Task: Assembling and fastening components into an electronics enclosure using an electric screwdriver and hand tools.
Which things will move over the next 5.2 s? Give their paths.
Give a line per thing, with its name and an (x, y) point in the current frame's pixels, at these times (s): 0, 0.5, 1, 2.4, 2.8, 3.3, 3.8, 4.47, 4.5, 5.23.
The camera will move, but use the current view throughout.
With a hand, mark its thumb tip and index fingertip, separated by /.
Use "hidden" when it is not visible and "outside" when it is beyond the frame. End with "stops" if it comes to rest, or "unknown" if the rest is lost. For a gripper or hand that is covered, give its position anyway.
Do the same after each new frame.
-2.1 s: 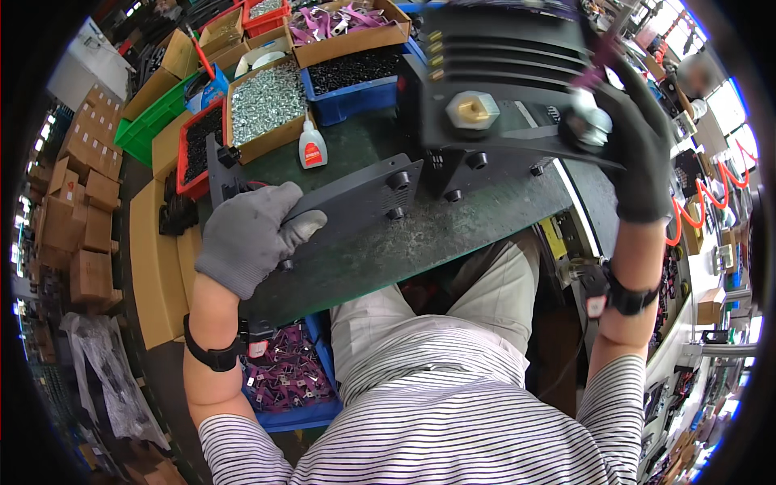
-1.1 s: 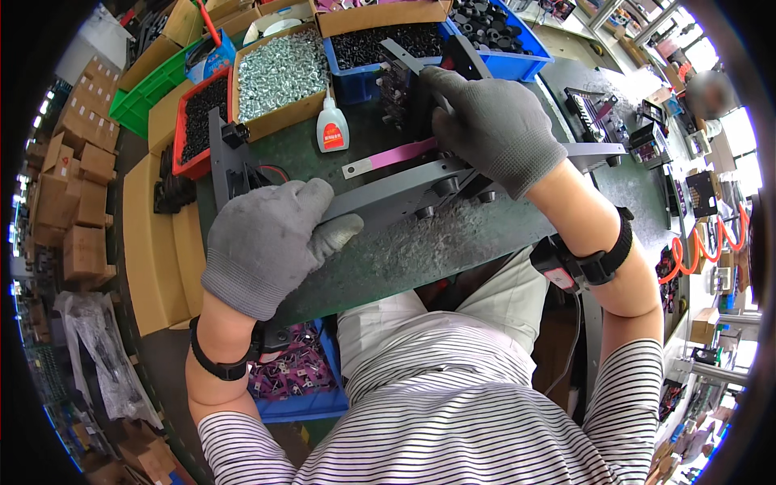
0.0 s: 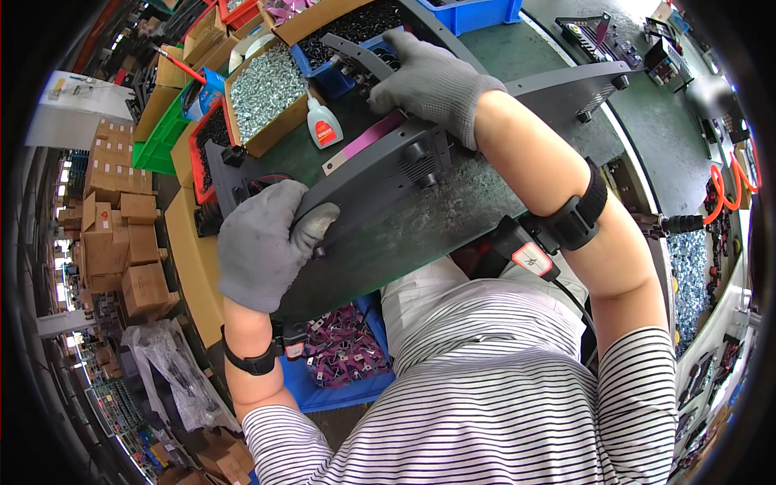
dark gray metal enclosure chassis: (552, 97) (552, 97) (552, 97) (530, 100) (536, 102) (529, 100) (536, 100) (531, 112) (531, 111) (545, 97)
black front panel with pink strip: (382, 82) (390, 74) (382, 77) (372, 70) stops
black front panel with pink strip: (590, 39) (590, 39) (590, 39) (609, 42) (583, 45) (572, 38) (558, 32) (549, 45) (548, 43) (550, 34)
left hand: (339, 211)/(300, 206) (346, 214)/(305, 205) (341, 212)/(303, 206) (483, 116)/(458, 99) (510, 125)/(484, 83) (511, 123)/(480, 95) (518, 121)/(492, 89) (200, 174)/(198, 161) (207, 175)/(202, 164) (220, 153)/(226, 146)
right hand: (376, 101)/(385, 59) (398, 100)/(394, 71) (387, 99)/(381, 60) (623, 56)/(628, 53) (583, 44)/(580, 7) (582, 46)/(557, 10) (573, 42)/(546, 10) (613, 111)/(597, 93) (614, 112)/(597, 93) (619, 225)/(605, 218)

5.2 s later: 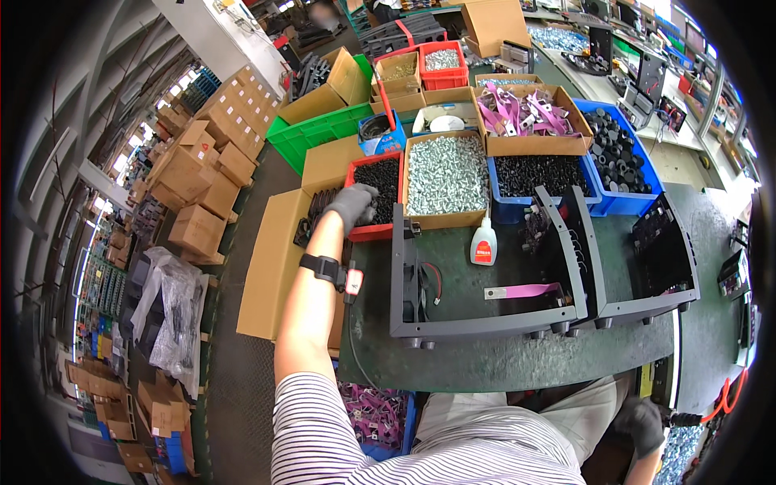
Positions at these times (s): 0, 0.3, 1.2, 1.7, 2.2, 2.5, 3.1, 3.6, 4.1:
power screwdriver with orange coiled hose: (679, 420) (679, 420) (673, 420) (671, 422) (678, 443) (648, 427) (665, 426) (666, 428) (721, 395)
left hand: (370, 196)/(376, 192) (361, 183)/(368, 182) (373, 202)/(377, 218) (381, 345)/(397, 353) (526, 390)/(538, 390) (604, 365)/(608, 369) (628, 333)/(630, 342) (640, 342)/(633, 349) (682, 310)/(675, 301)
right hand: (641, 409)/(633, 400) (657, 435)/(649, 438) (667, 406)/(665, 408) (644, 428)/(639, 418) (662, 465)/(661, 444) (615, 456)/(626, 415) (617, 462)/(619, 419) (616, 463)/(622, 423) (674, 419)/(670, 389)

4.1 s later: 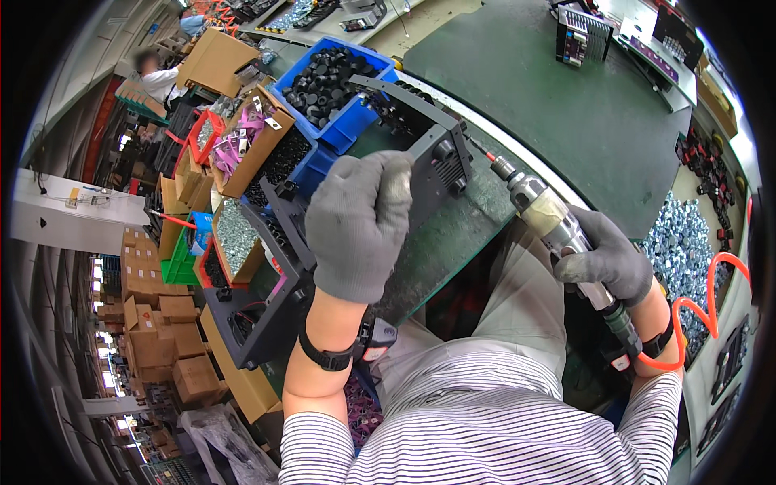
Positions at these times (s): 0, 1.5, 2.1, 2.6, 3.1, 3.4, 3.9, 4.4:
dark gray metal enclosure chassis: (406, 182) (396, 195) (387, 208) (387, 208) (387, 208) (387, 208) (387, 208) (390, 200)
power screwdriver with orange coiled hose: (558, 233) (546, 227) (521, 308) (498, 324) (488, 330) (487, 329) (513, 317) (544, 239)
left hand: (410, 171)/(403, 169) (403, 155)/(382, 178) (409, 268)/(433, 249) (389, 268)/(410, 255) (378, 260)/(409, 256) (387, 255)/(419, 263) (435, 260)/(452, 263) (425, 190)/(393, 156)
right hand: (561, 277)/(542, 236) (536, 271)/(529, 222) (516, 362)/(506, 296) (497, 380)/(481, 313) (489, 386)/(471, 321) (487, 383)/(470, 324) (516, 364)/(497, 309) (539, 274)/(526, 231)

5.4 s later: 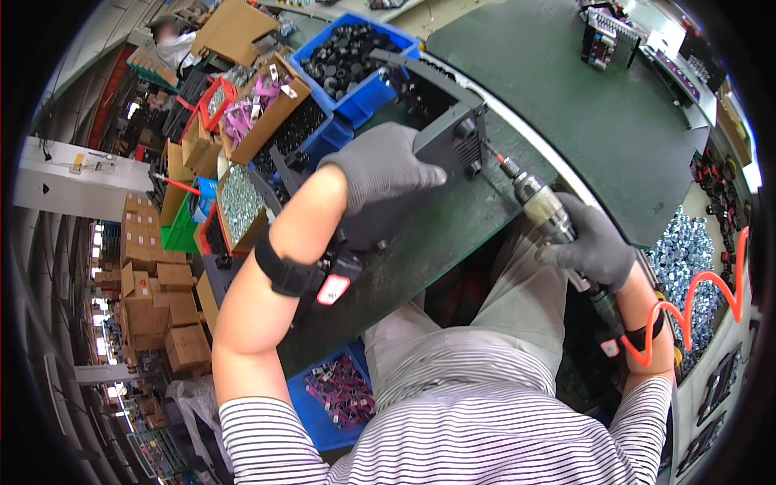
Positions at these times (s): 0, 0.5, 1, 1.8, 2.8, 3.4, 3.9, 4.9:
power screwdriver with orange coiled hose: (553, 222) (540, 294) (515, 312) (507, 315) (547, 235) (545, 227) (525, 290) (444, 350)
left hand: (435, 170)/(422, 155) (430, 232)/(451, 228) (407, 240)/(431, 233) (421, 231)/(444, 242) (400, 200)/(399, 187) (406, 188)/(397, 181) (374, 269)/(392, 260) (358, 307)/(364, 290)
right hand: (547, 259)/(538, 212) (529, 340)/(523, 276) (507, 367)/(497, 304) (500, 365)/(489, 308) (535, 258)/(533, 231) (534, 253)/(536, 219) (514, 330)/(510, 283) (444, 403)/(433, 339)

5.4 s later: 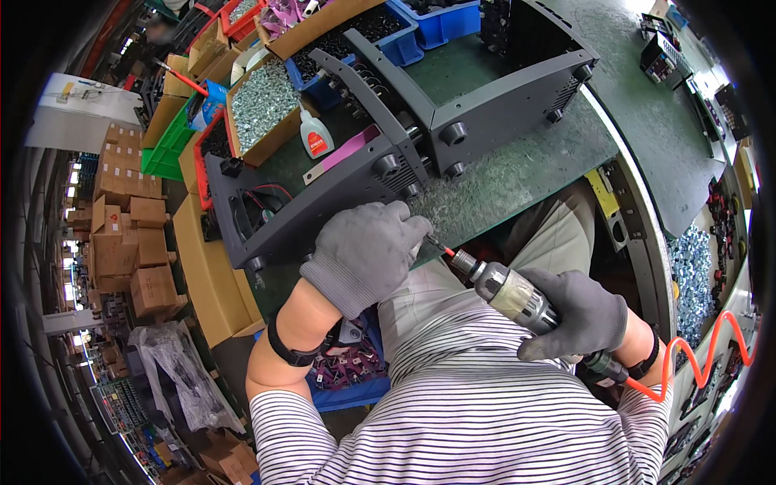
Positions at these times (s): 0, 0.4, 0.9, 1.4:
dark gray metal enclosure chassis: (310, 215) (310, 215) (310, 215) (295, 219)
power screwdriver with orange coiled hose: (521, 302) (524, 289) (511, 264) (508, 275)
left hand: (412, 242)/(422, 230) (404, 225)/(415, 204) (331, 179)/(329, 175) (365, 154)/(341, 169)
right hand: (524, 360)/(513, 289) (523, 358)/(504, 275) (500, 330)/(487, 249) (512, 319)/(479, 273)

